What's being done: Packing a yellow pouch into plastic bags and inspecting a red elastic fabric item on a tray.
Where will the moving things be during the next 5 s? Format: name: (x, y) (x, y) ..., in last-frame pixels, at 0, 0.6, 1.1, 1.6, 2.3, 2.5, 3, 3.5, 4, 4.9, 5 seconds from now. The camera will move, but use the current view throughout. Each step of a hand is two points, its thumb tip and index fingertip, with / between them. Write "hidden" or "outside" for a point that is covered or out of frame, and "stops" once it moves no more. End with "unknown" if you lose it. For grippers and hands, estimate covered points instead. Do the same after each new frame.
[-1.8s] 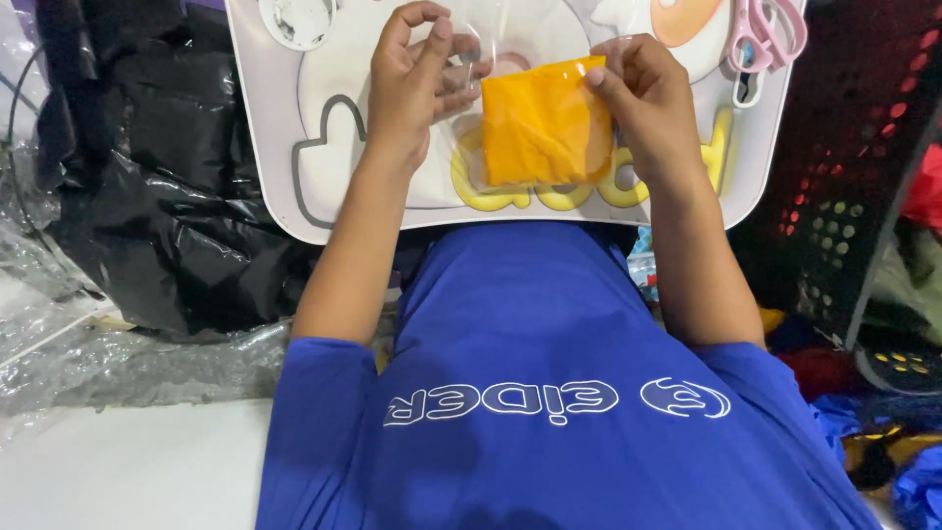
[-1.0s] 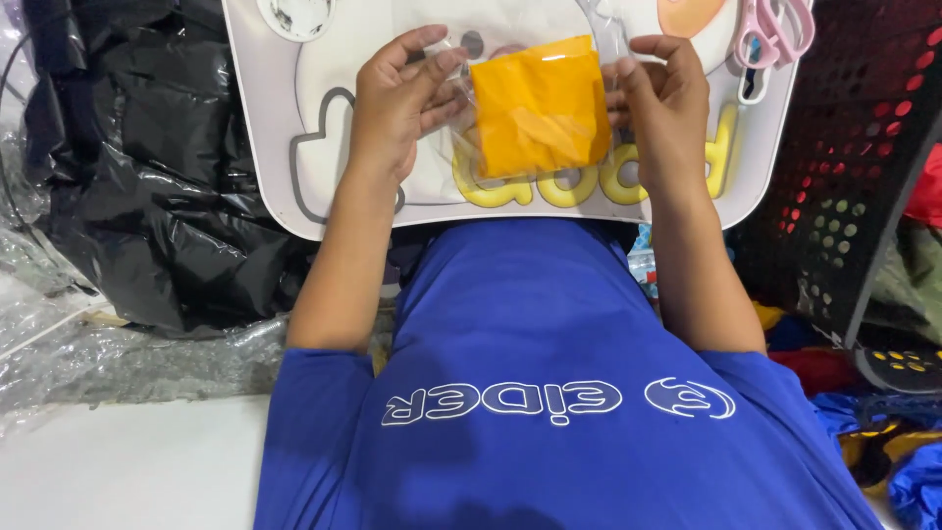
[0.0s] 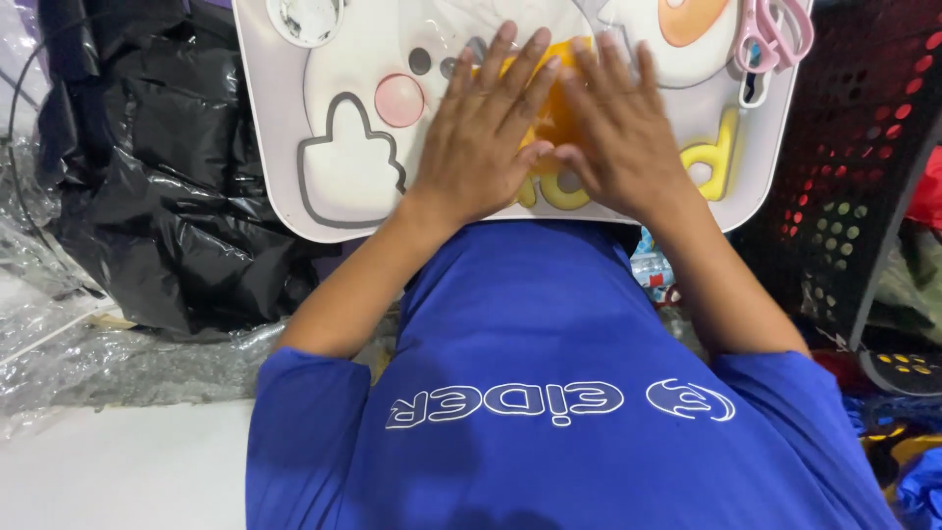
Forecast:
yellow pouch in clear plastic bag: (548, 110) (534, 113) (534, 113) (534, 118) (530, 127) (526, 126) (536, 121) (542, 117) (540, 83) (531, 41) (529, 38)
left hand: (549, 138)/(546, 59) (543, 132)/(534, 50) (543, 133)/(535, 52) (541, 135)/(529, 49) (515, 193)/(522, 95) (504, 197)/(521, 99) (492, 170)/(518, 105) (468, 164)/(484, 109) (466, 105)/(469, 90) (444, 28)/(458, 41) (442, 22)/(455, 32)
right hand: (561, 146)/(572, 71) (532, 145)/(538, 61) (530, 172)/(526, 76) (532, 170)/(527, 80) (534, 173)/(528, 81) (536, 177)/(527, 85) (576, 168)/(564, 110) (592, 119)/(578, 94) (587, 94)/(584, 87) (590, 16)/(603, 41) (593, 12)/(605, 37)

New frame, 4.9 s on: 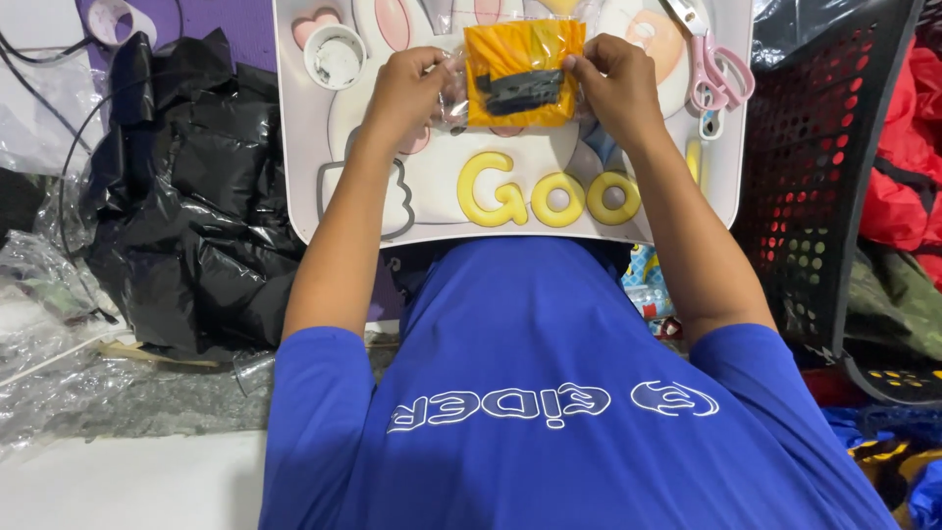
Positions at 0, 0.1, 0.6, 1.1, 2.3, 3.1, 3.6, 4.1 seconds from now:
yellow pouch in clear plastic bag: (521, 74) (519, 71) (519, 65) (521, 55) (511, 22) (514, 26) (508, 15) (513, 27)
left hand: (450, 62)/(461, 74) (448, 57)/(459, 67) (444, 52)/(451, 52) (443, 33)/(443, 39) (514, 68)/outside (502, 57)/(503, 1) (493, 10)/outside (523, 32)/outside
right hand: (569, 55)/(580, 75) (571, 52)/(582, 71) (586, 34)/(598, 54) (595, 33)/(608, 51) (497, 73)/(511, 4) (502, 72)/(509, 6) (506, 41)/outside (503, 37)/outside

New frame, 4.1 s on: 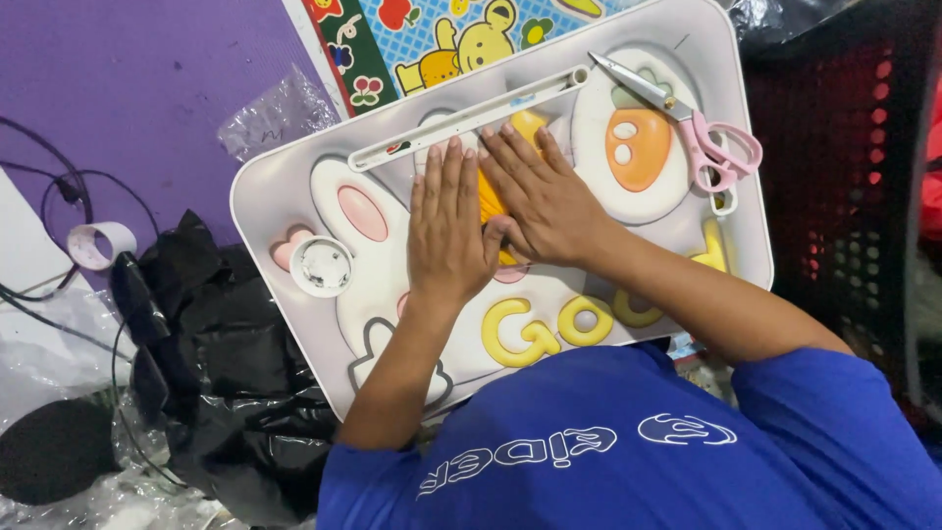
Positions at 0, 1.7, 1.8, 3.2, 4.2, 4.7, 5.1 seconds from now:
yellow pouch in clear plastic bag: (495, 206) (536, 197) (539, 196) (529, 216) (486, 234) (516, 247) (549, 289)
black plastic mailer bag: hidden hidden hidden outside (335, 304) (339, 322) (366, 319)
left hand: (509, 218)/(473, 152) (522, 220)/(489, 157) (523, 219)/(490, 157) (508, 231)/(497, 192) (341, 359)/(306, 339) (339, 352)/(300, 345) (358, 338)/(327, 334)

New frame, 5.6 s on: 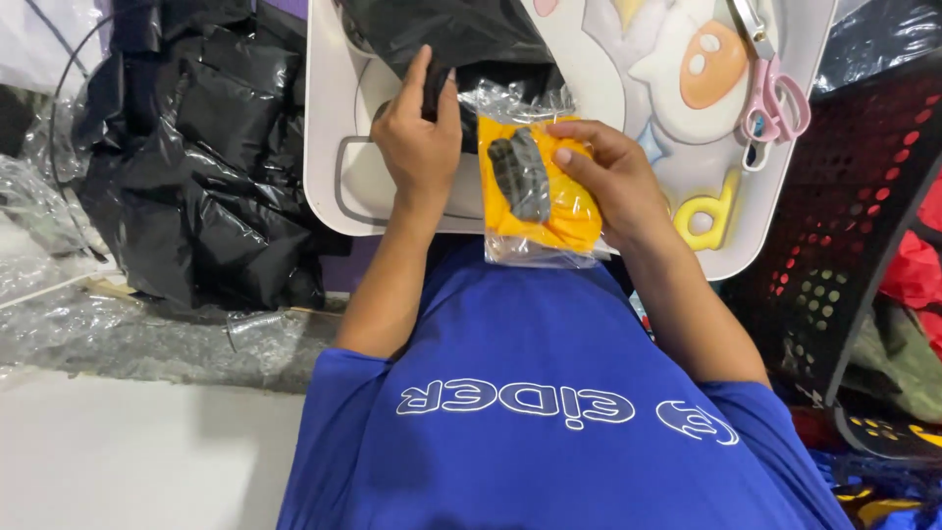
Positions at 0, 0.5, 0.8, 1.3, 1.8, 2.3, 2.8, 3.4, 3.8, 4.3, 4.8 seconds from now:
yellow pouch in clear plastic bag: (539, 184) (544, 137) (543, 132) (555, 115) (560, 102) (559, 93) (544, 84) (535, 79) (537, 91) (543, 88) (555, 78)
black plastic mailer bag: (456, 44) (462, 51) (465, 50) (463, 47) (480, 55) (478, 54) (458, 50) (401, 60) (413, 50) (438, 45) (471, 38)
left hand: (448, 79)/(427, 53) (492, 115)/(459, 82) (487, 121)/(479, 114) (497, 138)/(482, 98) (489, 130)/(484, 114) (495, 129)/(494, 102) (486, 111)/(499, 89) (494, 88)/(477, 63) (501, 97)/(475, 58) (511, 105)/(506, 68) (495, 99)/(504, 70)
right hand: (559, 150)/(552, 134) (572, 106)/(600, 101) (586, 99)/(591, 109) (549, 126)/(597, 90) (546, 104)/(597, 81) (542, 92)/(595, 75) (545, 84)/(574, 68) (521, 92)/(600, 29) (542, 87)/(545, 79) (531, 84)/(537, 71) (544, 75)/(554, 63)

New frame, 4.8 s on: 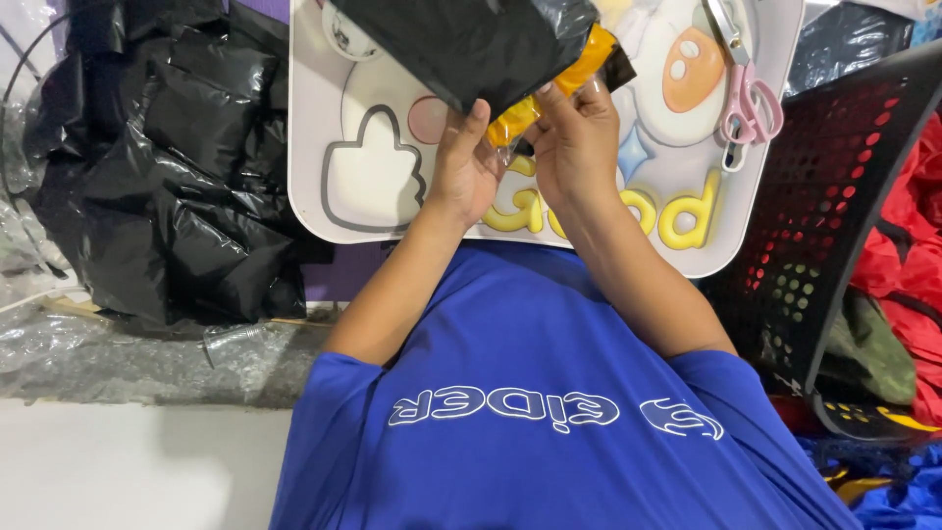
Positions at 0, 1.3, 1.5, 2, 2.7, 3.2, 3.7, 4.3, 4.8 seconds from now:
yellow pouch in clear plastic bag: (549, 84) (576, 86) (572, 99) (567, 102) hidden hidden hidden hidden hidden
black plastic mailer bag: (464, 44) (472, 81) (479, 94) (480, 100) (473, 111) (459, 82) (503, 45) (534, 44) (544, 50)
left hand: (488, 104)/(495, 76) (554, 76)/(572, 23) (553, 77)/(561, 58) (555, 79)/(558, 64) (569, 104)/(571, 104) (565, 78)/(560, 53) (506, 94)/(473, 51) (537, 112)/(501, 55) (555, 104)/(509, 43)
right hand: (538, 81)/(547, 69) (553, 124)/(571, 77) (552, 136)/(557, 83) (574, 132)/(574, 135) (554, 143)/(559, 154) (566, 122)/(549, 101) (562, 82)/(577, 87) (583, 95)/(594, 59) (620, 135)/(622, 113)

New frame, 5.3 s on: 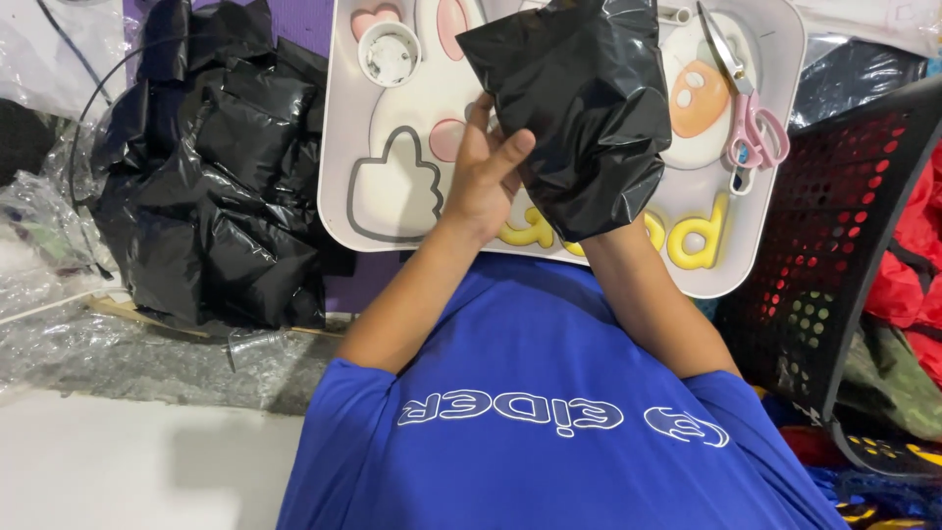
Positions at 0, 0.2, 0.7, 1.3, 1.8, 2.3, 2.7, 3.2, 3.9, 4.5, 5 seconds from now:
black plastic mailer bag: (577, 110) (573, 109) (557, 184) (535, 163) (540, 108) (575, 125) (587, 127) (576, 118) (579, 113) (577, 101) (578, 94)
left hand: (540, 135)/(515, 88) (563, 147)/(539, 98) (540, 168)/(544, 127) (474, 130)/(460, 112) (446, 107)/(435, 92) (504, 158)/(505, 151) (517, 159)/(523, 126) (562, 162)/(578, 109) (579, 157)/(591, 98) (582, 156)/(578, 97) (565, 158)/(576, 106)
right hand: (634, 188)/(632, 172) (639, 189)/(634, 175) (611, 158)/(600, 147) (620, 181)/(607, 176) (720, 117)/(729, 109) (606, 153)/(638, 121) (629, 156)/(659, 115) (567, 163)/(587, 113) (573, 156)/(583, 105) (575, 156)/(579, 106) (577, 163)/(584, 111)

